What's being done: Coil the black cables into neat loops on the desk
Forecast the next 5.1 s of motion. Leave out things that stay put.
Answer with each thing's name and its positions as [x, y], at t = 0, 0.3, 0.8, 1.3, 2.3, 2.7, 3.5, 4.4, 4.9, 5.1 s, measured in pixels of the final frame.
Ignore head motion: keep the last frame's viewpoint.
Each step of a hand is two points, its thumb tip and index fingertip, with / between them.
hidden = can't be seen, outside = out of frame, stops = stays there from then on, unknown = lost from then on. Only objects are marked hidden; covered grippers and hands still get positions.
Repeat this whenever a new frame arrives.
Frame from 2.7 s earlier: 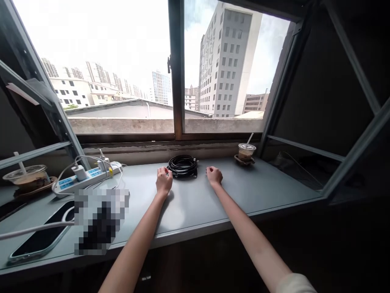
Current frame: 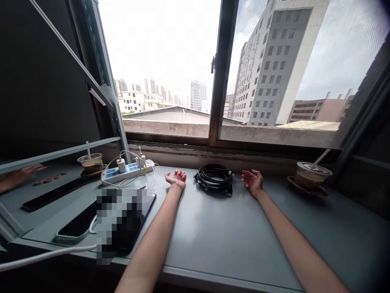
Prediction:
left hand: [168, 169]/[176, 173] [172, 166]/[178, 172] [202, 170]/[201, 169] [206, 176]/[207, 174] [175, 168]/[180, 166] [176, 170]/[181, 169] [182, 167]/[184, 165] [172, 169]/[179, 162] stops
right hand: [251, 171]/[242, 172] [250, 170]/[242, 172] [232, 172]/[235, 179] [230, 175]/[233, 182] [263, 170]/[252, 170] [260, 170]/[250, 170] [258, 170]/[251, 171] [265, 171]/[253, 166] [266, 174]/[258, 171] [265, 173]/[258, 171]

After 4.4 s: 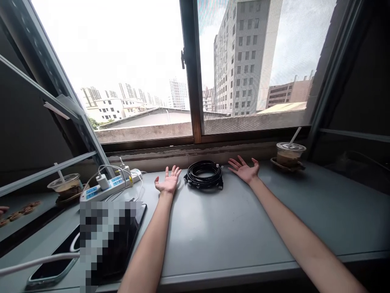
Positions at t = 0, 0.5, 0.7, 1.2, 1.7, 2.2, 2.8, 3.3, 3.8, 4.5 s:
right hand: [251, 158]/[239, 155] [251, 160]/[244, 160] [251, 160]/[244, 160] [244, 160]/[249, 168] [243, 159]/[246, 165] [244, 159]/[245, 163] [245, 158]/[247, 165] [246, 158]/[247, 165] [247, 158]/[249, 167] [247, 159]/[250, 167]

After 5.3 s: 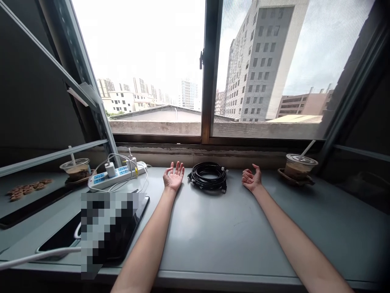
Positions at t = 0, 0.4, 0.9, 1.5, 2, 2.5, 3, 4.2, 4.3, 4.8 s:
bundle of coiled black cables: [208, 177] [208, 177] [208, 177] [208, 177] [208, 177] [208, 177] [208, 177] [209, 176] [208, 176] [175, 177]
left hand: [174, 169]/[173, 162] [179, 175]/[174, 161] [181, 177]/[177, 160] [178, 170]/[176, 163] [183, 174]/[184, 174] [183, 171]/[185, 170] [183, 174]/[186, 174] [218, 189]/[213, 182] [218, 189]/[211, 184] [192, 180]/[189, 176]
right hand: [252, 164]/[253, 173] [252, 163]/[253, 172] [250, 163]/[253, 174] [254, 164]/[262, 173] [237, 171]/[242, 175] [237, 173]/[238, 178] [236, 175]/[235, 176] stops

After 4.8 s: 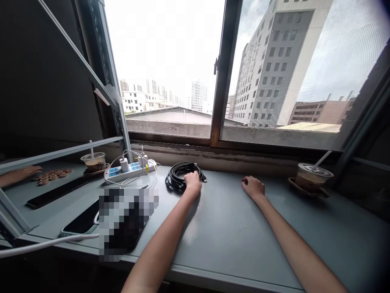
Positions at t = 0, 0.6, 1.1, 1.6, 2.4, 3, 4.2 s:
bundle of coiled black cables: [183, 177] [175, 174] stops
single black HDMI cable: hidden hidden hidden [170, 158] [219, 182] [223, 200] [205, 149]
left hand: [199, 181]/[196, 177] [193, 174]/[188, 172] [188, 167]/[187, 169] [185, 160]/[183, 160] [233, 185]/[228, 183] [240, 233]/[226, 220] [219, 118]/[223, 133]

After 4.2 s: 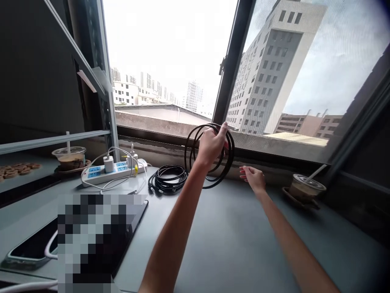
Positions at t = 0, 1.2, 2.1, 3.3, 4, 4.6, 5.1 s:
single black HDMI cable: [210, 155] [218, 158] [219, 165] [267, 177] [242, 166] [250, 153] [257, 162]
left hand: [229, 122]/[231, 138] [187, 104]/[193, 108] [230, 117]/[242, 125] [241, 201]/[255, 188] [232, 137]/[235, 127] [214, 130]/[208, 132] [237, 151]/[241, 144]
right hand: [244, 167]/[239, 170] [322, 116]/[307, 117] [249, 133]/[240, 137] unknown

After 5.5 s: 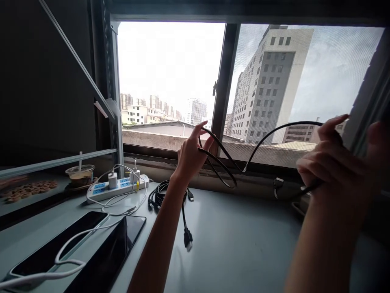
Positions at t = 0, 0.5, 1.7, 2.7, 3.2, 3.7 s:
single black HDMI cable: [244, 163] [240, 165] [238, 166] [233, 166] [238, 150] [244, 138]
left hand: [212, 138]/[208, 122] [224, 134]/[222, 119] [216, 147]/[212, 134] [215, 144]/[212, 158] [231, 161]/[233, 177] [224, 144]/[228, 158]
right hand: [370, 124]/[317, 124] [268, 133]/[249, 136] [249, 150]/[242, 142] [236, 149]/[227, 151] [250, 133]/[243, 133] [260, 132]/[255, 129]

